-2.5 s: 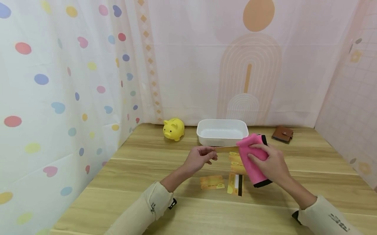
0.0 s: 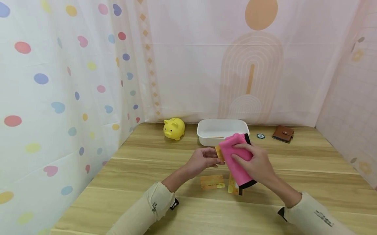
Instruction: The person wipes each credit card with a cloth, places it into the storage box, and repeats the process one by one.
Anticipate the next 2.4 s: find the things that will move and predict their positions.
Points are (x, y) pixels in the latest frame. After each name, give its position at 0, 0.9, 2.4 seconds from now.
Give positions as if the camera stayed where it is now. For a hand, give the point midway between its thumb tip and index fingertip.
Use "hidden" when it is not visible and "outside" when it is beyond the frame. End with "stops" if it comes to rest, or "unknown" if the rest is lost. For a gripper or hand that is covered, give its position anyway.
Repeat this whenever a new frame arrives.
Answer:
pink cloth with black trim: (237, 160) (233, 161) (244, 155)
right hand: (223, 151) (220, 153) (230, 148)

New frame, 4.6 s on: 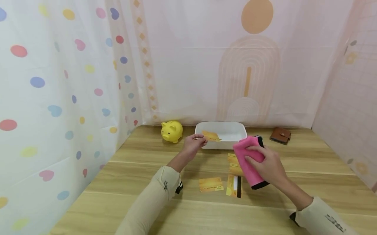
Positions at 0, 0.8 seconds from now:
left hand: (197, 137) (203, 148)

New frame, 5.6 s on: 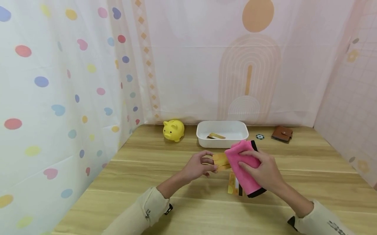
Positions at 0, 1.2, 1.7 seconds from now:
left hand: (208, 161) (218, 161) (217, 159)

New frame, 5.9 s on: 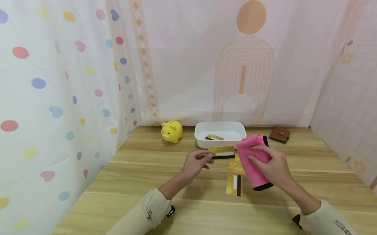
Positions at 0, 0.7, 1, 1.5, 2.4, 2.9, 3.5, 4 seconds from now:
pink cloth with black trim: (254, 162) (245, 164) (236, 165) (233, 167) (244, 163) (248, 161) (250, 161) (251, 162)
gold credit card: (221, 153) (221, 156) (218, 159) (220, 159) (223, 159) (224, 155) (215, 138) (210, 133)
left hand: (204, 154) (210, 160) (213, 163) (213, 164) (209, 164) (208, 159) (201, 143) (198, 136)
right hand: (241, 153) (230, 155) (223, 157) (219, 159) (230, 154) (234, 153) stops

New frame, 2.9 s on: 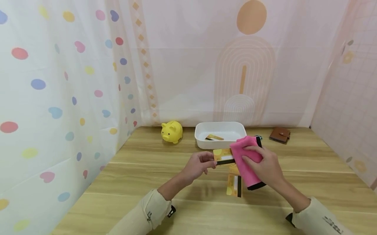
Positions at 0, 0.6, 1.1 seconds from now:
gold credit card: (224, 156) (215, 138) (210, 133)
left hand: (208, 160) (201, 144) (198, 136)

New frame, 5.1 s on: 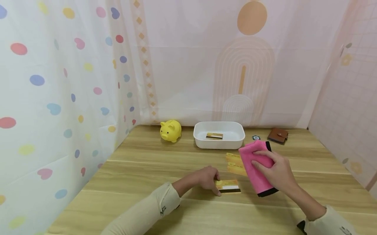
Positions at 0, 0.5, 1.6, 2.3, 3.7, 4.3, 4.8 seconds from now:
pink cloth with black trim: (258, 168) (258, 169) (253, 172) (245, 169) (240, 167) (245, 167) (249, 165)
gold credit card: (228, 186) (228, 185) (228, 167) (224, 160) (225, 164) (226, 160) (227, 158)
left hand: (210, 187) (211, 182) (212, 165) (212, 157) (215, 157) (213, 157) (210, 155)
right hand: (243, 158) (244, 158) (238, 162) (231, 160) (226, 158) (231, 157) (235, 155)

